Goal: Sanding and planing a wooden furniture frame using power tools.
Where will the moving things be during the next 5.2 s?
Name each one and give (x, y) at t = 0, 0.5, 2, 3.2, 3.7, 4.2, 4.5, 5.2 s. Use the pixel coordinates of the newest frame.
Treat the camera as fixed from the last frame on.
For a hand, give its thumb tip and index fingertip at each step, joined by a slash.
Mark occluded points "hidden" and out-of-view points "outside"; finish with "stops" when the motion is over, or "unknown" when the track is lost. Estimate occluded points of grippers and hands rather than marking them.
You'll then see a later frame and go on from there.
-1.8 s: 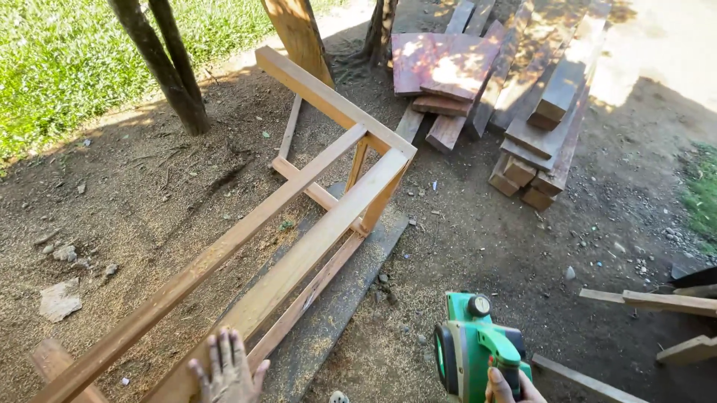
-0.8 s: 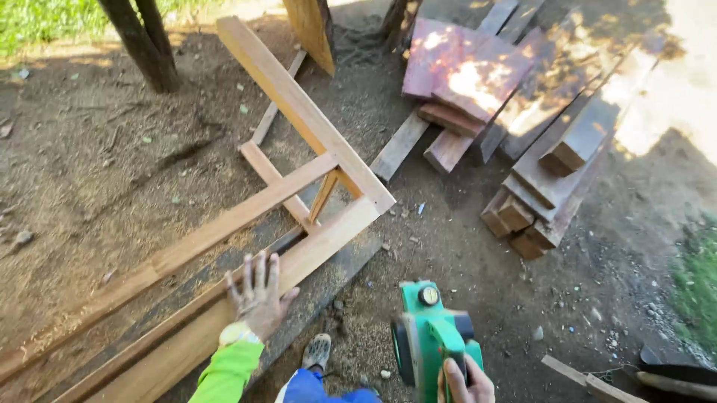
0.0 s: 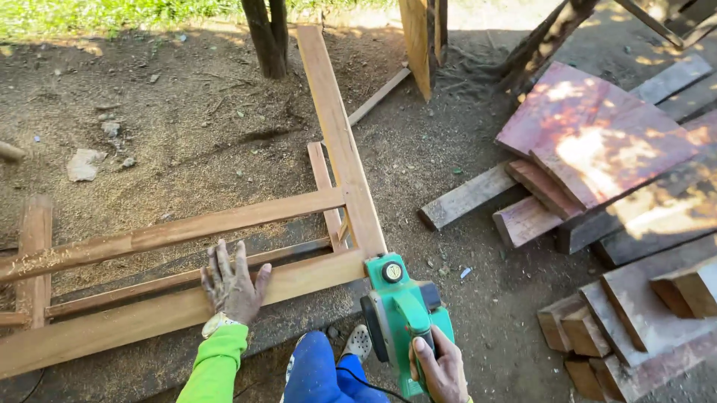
green electric planer: (406, 322) (402, 309) (368, 212) (305, 51) (282, 0) (305, 11) (357, 88) (405, 293)
black power cord: (370, 385) (350, 325) (371, 275) (331, 144) (310, 109) (314, 142) (343, 200) (361, 326)
left hand: (269, 267)/(241, 242) (282, 227)/(258, 207) (288, 203)/(271, 191) unknown
right hand: (417, 339)/(408, 330) (417, 332)/(407, 325) (372, 222)/(370, 224) (301, 40)/(310, 58) outside (301, 14)/(310, 18) (362, 87)/(363, 90) (417, 317)/(411, 312)

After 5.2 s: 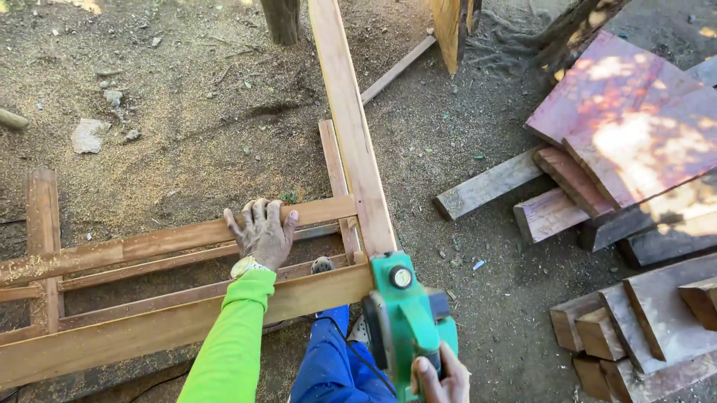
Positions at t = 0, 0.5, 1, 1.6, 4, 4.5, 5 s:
green electric planer: (410, 325) (398, 328) (390, 306) (381, 258) outside (409, 119) (457, 294)
black power cord: (361, 358) (346, 341) (347, 333) (370, 333) (316, 135) (373, 252) (414, 373)
right hand: (420, 357)/(416, 344) (401, 362)/(400, 348) (389, 337)/(391, 326) (376, 281)/(382, 278) outside (425, 132)/(428, 124) (469, 321)/(465, 310)

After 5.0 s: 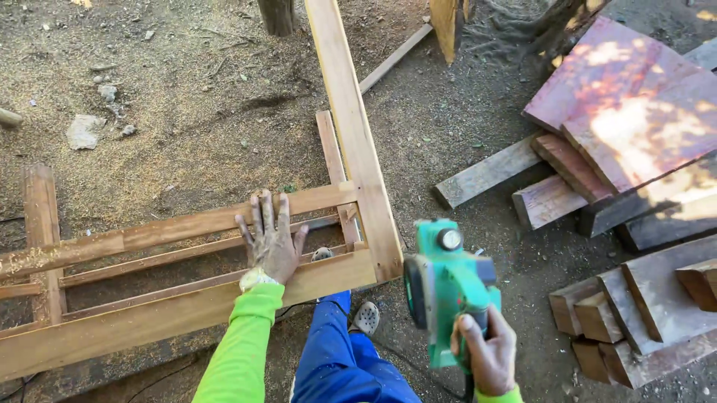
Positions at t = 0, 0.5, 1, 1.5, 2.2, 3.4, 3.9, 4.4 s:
green electric planer: (451, 291) (414, 313) (408, 293) (398, 262) (385, 208) (339, 52) outside outside
black power cord: (412, 367) (364, 348) (384, 347) (388, 329) (381, 288) (362, 159) (344, 116) (331, 100)
right hand: (463, 317)/(460, 306) (426, 344)/(420, 330) (417, 318)/(413, 307) (404, 283)/(403, 274) (387, 221)/(386, 216) (330, 41)/(338, 44) outside outside

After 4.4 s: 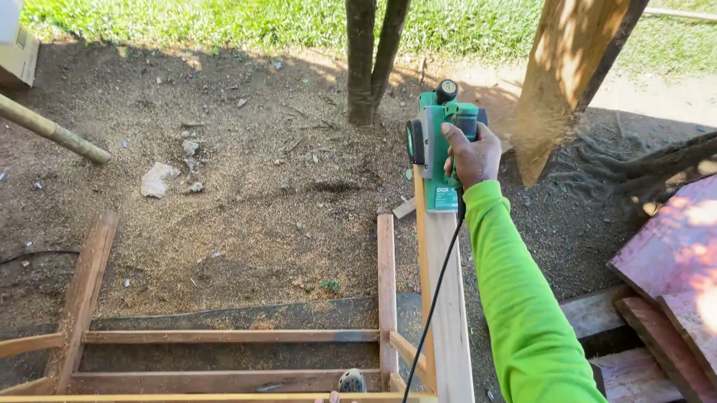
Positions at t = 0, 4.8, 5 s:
green electric planer: (446, 142) outside outside
black power cord: (435, 302) outside outside
right hand: (445, 126)/(451, 133) outside outside

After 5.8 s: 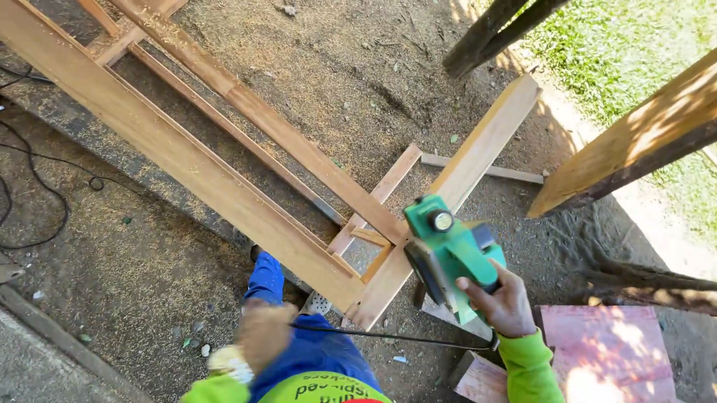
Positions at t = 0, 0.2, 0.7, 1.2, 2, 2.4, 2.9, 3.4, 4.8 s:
green electric planer: (454, 257) (432, 264) (421, 267) (398, 245) (348, 196) (314, 162) (254, 115) (203, 72) outside
black power cord: (375, 334) (319, 318) (333, 313) (321, 311) (276, 296) (253, 275) (197, 233) (140, 220) outside
left hand: (282, 320)/(288, 322) (212, 277)/(207, 264) (244, 259)/(238, 241) (243, 258)/(244, 243) (220, 237)/(228, 226) (199, 214)/(212, 210) (137, 176)/(157, 175) (67, 172)/(95, 172) outside
right hand: (461, 282)/(465, 269) (443, 289)/(447, 274) (434, 293)/(437, 276) (410, 270)/(414, 255) (359, 212)/(366, 203) (324, 177)/(329, 166) (260, 130)/(269, 120) (202, 80)/(214, 72) outside

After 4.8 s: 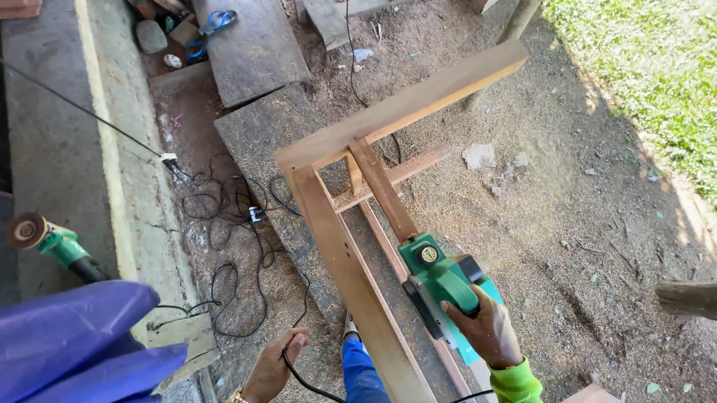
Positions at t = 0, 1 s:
green electric planer: (445, 292) (387, 188)
black power cord: (305, 383) (285, 317)
left hand: (300, 338)/(306, 331) (247, 274)/(255, 271)
right hand: (445, 305)/(454, 296) (380, 193)/(397, 193)

